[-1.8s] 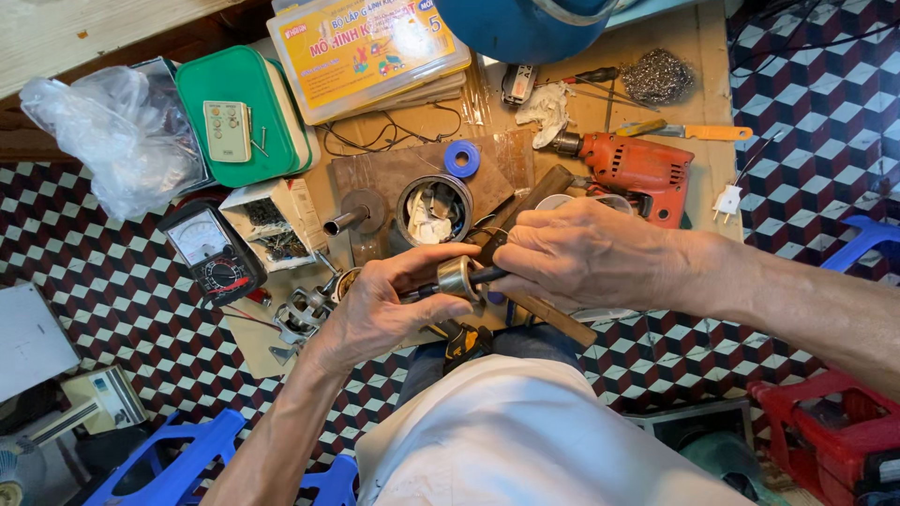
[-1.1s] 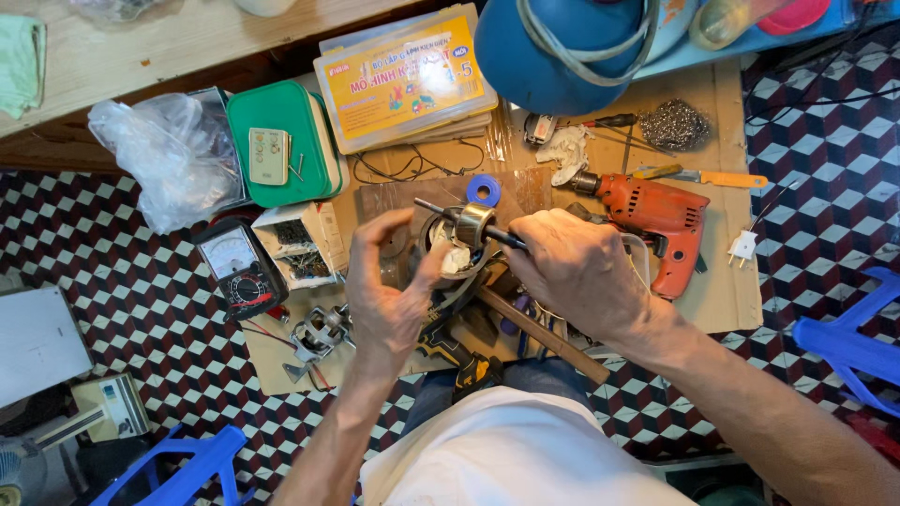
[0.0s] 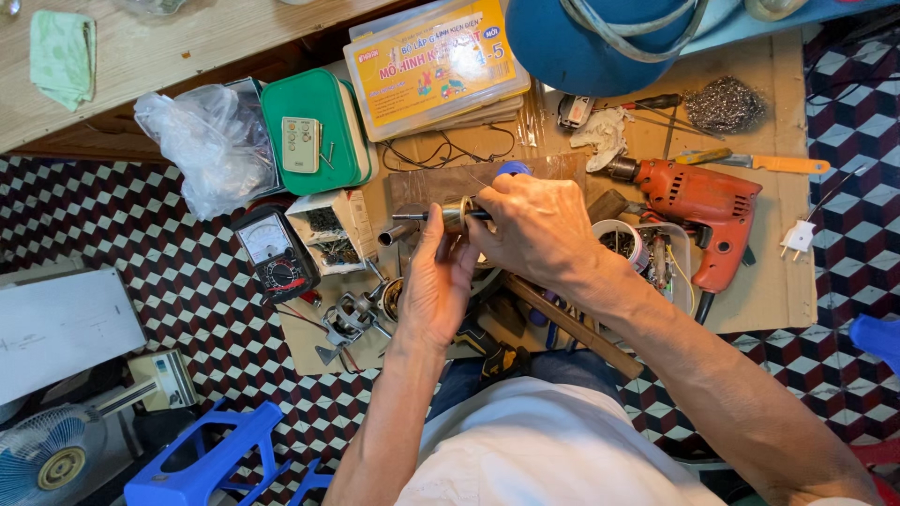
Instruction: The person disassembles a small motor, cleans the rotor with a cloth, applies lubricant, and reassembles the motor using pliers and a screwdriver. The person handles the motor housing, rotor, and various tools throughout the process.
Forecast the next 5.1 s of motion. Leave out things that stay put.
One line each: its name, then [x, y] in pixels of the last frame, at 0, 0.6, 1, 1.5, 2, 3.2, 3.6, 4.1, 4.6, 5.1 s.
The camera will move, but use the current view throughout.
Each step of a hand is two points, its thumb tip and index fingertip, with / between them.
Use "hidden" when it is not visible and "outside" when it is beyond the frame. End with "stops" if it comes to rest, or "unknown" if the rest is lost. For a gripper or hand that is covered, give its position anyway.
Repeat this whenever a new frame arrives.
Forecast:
metal motor rotor with shaft: [457, 215] [445, 233] [420, 247] [383, 272] [382, 312] [442, 311] [448, 296] [494, 278] [541, 249] [542, 215]
blue-handled pliers: [560, 326] [560, 326] [560, 326] [560, 326] [560, 326] [552, 326] [567, 432] [756, 394] [662, 260] [675, 224]
left hand: [432, 213]/[446, 208] [422, 239]/[432, 209] [407, 238]/[414, 231] [357, 261]/[377, 251] [354, 310]/[366, 298] [417, 305]/[441, 293] [431, 294]/[446, 280] [494, 281]/[495, 255] [553, 254]/[530, 222] [556, 226]/[530, 189]
right hand: [473, 225]/[491, 215] [460, 240]/[463, 223] [497, 284]/[500, 241] [668, 297]/[659, 300] [604, 338]/[608, 338] [563, 316]/[565, 324] [589, 432]/[570, 411] [667, 379]/[642, 295] [631, 271]/[625, 267] [639, 249]/[614, 249]

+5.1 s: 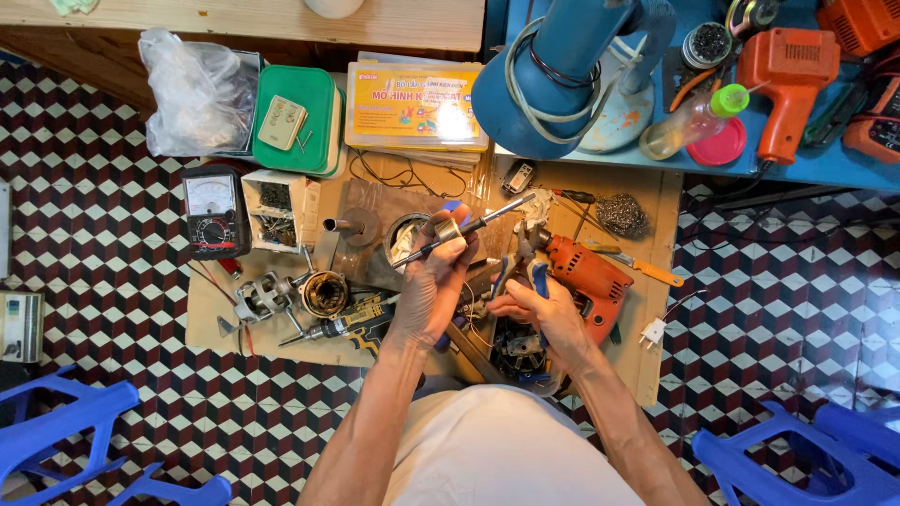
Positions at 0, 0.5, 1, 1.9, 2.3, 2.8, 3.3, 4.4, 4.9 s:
metal motor rotor with shaft: [449, 235] [443, 222] [458, 208] [472, 196] [470, 198] [467, 198] [454, 220] [464, 225] [457, 229]
blue-handled pliers: [532, 264] [531, 261] [532, 257] [536, 259] [536, 260] [531, 260] [580, 240] [594, 220] [576, 243]
left hand: [456, 245]/[446, 214] [454, 235]/[443, 203] [458, 211]/[461, 189] [461, 180]/[484, 186] [459, 178]/[479, 189] [447, 178]/[473, 191] [446, 206]/[461, 217] [454, 213]/[476, 221] [449, 219]/[463, 222]
right hand: [513, 284]/[500, 282] [512, 274]/[518, 277] [514, 270]/[520, 285] [518, 268]/[523, 280] [519, 270]/[521, 278] [516, 272]/[518, 276] [554, 248]/[562, 239] [571, 240]/[579, 232] [551, 260]/[559, 261]

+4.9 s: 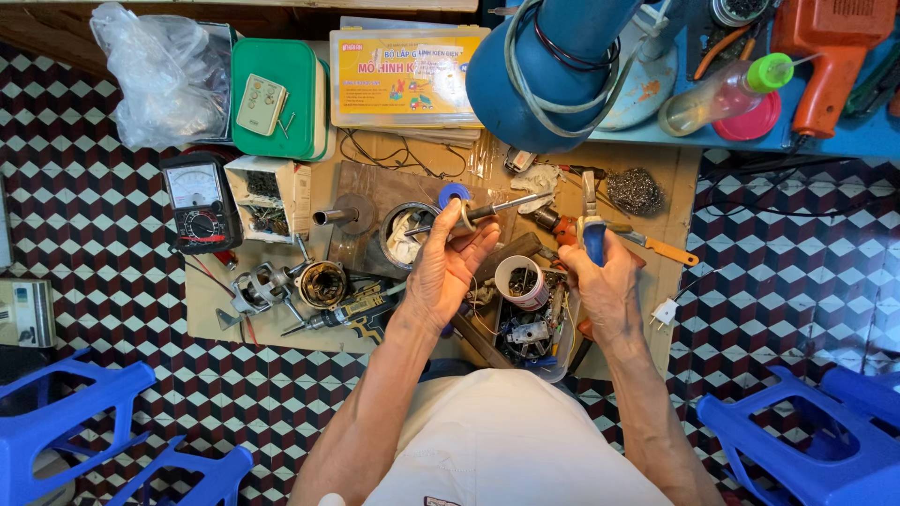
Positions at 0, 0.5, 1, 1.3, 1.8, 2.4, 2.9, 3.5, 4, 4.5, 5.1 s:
metal motor rotor with shaft: [461, 216] [455, 217] [457, 208] [456, 207] [456, 205] [458, 163] [453, 159] [450, 161] [447, 171] [457, 182] [458, 185]
blue-handled pliers: [592, 225] [595, 206] [563, 214] [551, 212] [602, 194] [618, 173] [623, 174] [616, 181] [604, 188] [570, 192] [564, 187]
left hand: [452, 207]/[468, 208] [450, 211]/[461, 207] [460, 214]/[457, 190] [464, 217]/[456, 186] [463, 226]/[456, 183] [460, 194]/[463, 140] [453, 188]/[459, 132] [453, 192]/[455, 129] [455, 203]/[454, 147] [468, 213]/[462, 160] [469, 213]/[465, 164]
right hand: [565, 247]/[574, 246] [565, 231]/[574, 222] [543, 239]/[553, 235] [534, 237]/[543, 223] [565, 203]/[565, 186] [561, 176]/[578, 157] [560, 177]/[581, 157] [556, 188]/[574, 166] [546, 195]/[565, 174] [505, 188]/[544, 178] [509, 190]/[540, 184]

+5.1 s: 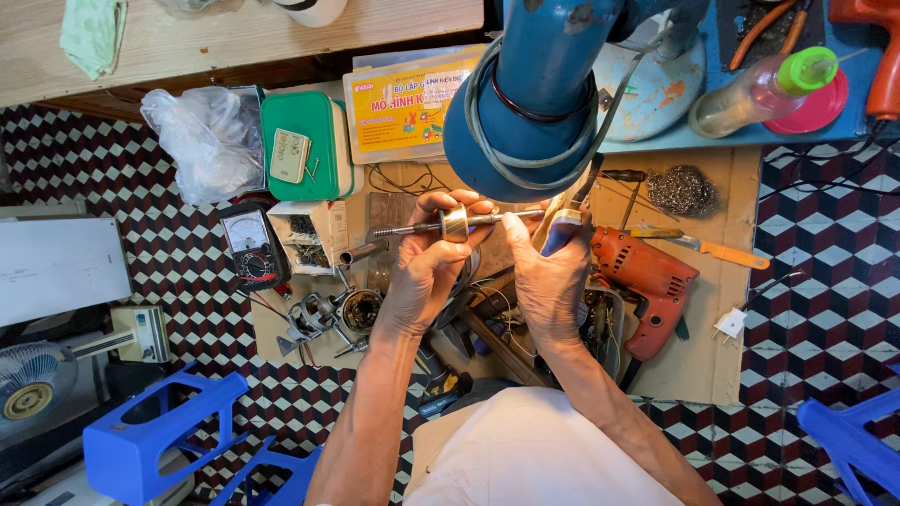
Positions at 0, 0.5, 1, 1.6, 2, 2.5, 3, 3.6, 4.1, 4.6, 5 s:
metal motor rotor with shaft: [454, 224] [455, 227] [456, 230] [465, 220] [482, 220] stops
blue-handled pliers: [567, 214] [562, 211] [561, 211] [576, 226] [582, 235] [583, 240] [580, 243] [580, 247] [579, 248] [575, 242] [575, 240]
left hand: [464, 252]/[454, 206] [463, 256]/[455, 214] [465, 259]/[455, 218] [473, 234]/[463, 192] [486, 222]/[472, 192] [440, 204]/[471, 190] [455, 217]/[462, 201] [443, 214]/[460, 207] [442, 214]/[457, 207] [434, 215]/[454, 204] [435, 216]/[455, 206]
right hand: [509, 221]/[543, 212] [505, 219]/[534, 208] [513, 216]/[532, 214] [538, 228]/[541, 220] [548, 244]/[552, 234] [552, 244]/[551, 240] [549, 248]/[548, 246] [549, 252]/[547, 249] [548, 255]/[548, 248] stops

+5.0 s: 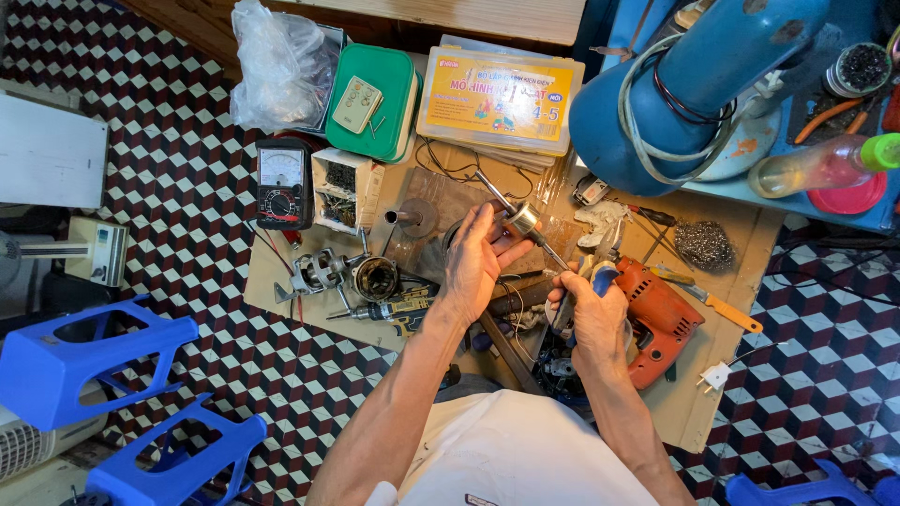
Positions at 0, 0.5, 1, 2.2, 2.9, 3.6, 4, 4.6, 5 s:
metal motor rotor with shaft: [523, 219] [523, 223] [529, 226] [510, 224] [522, 225] [513, 232] [489, 262] [490, 294] [476, 314]
blue-handled pliers: [602, 268] [602, 270] [602, 270] [688, 272] [667, 272] [640, 281] [524, 344] [535, 326] [535, 326]
left hand: [484, 208]/[503, 205] [482, 210]/[507, 207] [538, 229]/[516, 212] [498, 211]/[502, 215] [510, 217]/[513, 219] [503, 224]/[509, 223] [464, 255]/[475, 245] [464, 280]/[481, 281] [462, 298]/[491, 299]
right hand: [568, 275]/[569, 267] [569, 277]/[569, 268] [565, 276]/[569, 269] [647, 273]/[659, 264] [621, 276]/[638, 268] [598, 282]/[609, 274] [520, 364]/[537, 339] [568, 357]/[564, 338] [502, 363]/[509, 350]

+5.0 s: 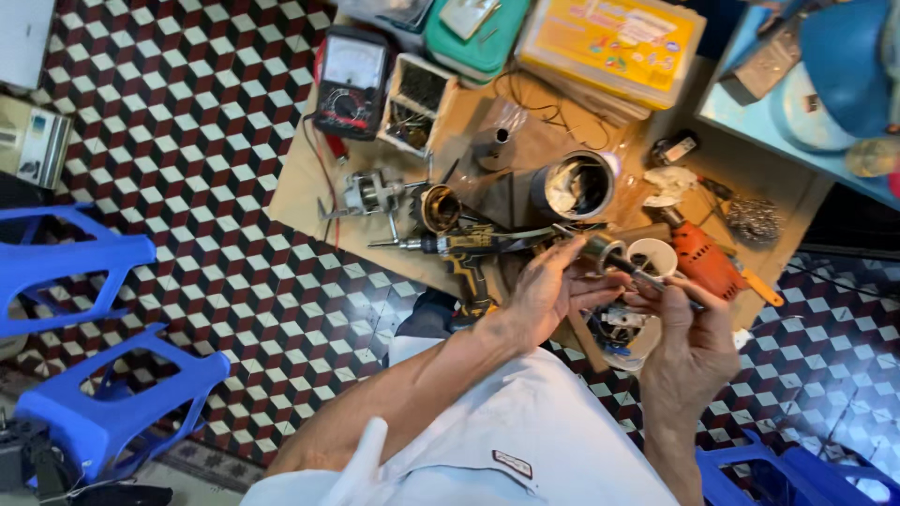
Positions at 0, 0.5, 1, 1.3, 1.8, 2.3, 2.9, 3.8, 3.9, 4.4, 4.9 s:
metal motor rotor with shaft: [605, 252] [477, 223] [467, 216] [464, 218] [477, 235] [492, 239] [486, 228] [493, 252] [508, 253] [527, 279] [545, 283]
left hand: [574, 238]/[596, 242] [429, 231]/[413, 213] [436, 235]/[414, 211] [432, 237]/[422, 216] [491, 252]/[489, 213] [492, 227]/[500, 237] [484, 216]/[491, 222] [515, 255]/[491, 248] [506, 257]/[490, 249] [436, 223]/[413, 208] [433, 209]/[418, 193]
right hand: [669, 293]/[663, 283] [525, 228]/[517, 230] [509, 220]/[503, 222] [506, 221]/[500, 223] [510, 223]/[507, 226] [484, 268]/[508, 237] [525, 264]/[520, 258] [490, 277]/[507, 245] [499, 279]/[516, 251] [519, 295]/[533, 272] [538, 299]/[552, 279]

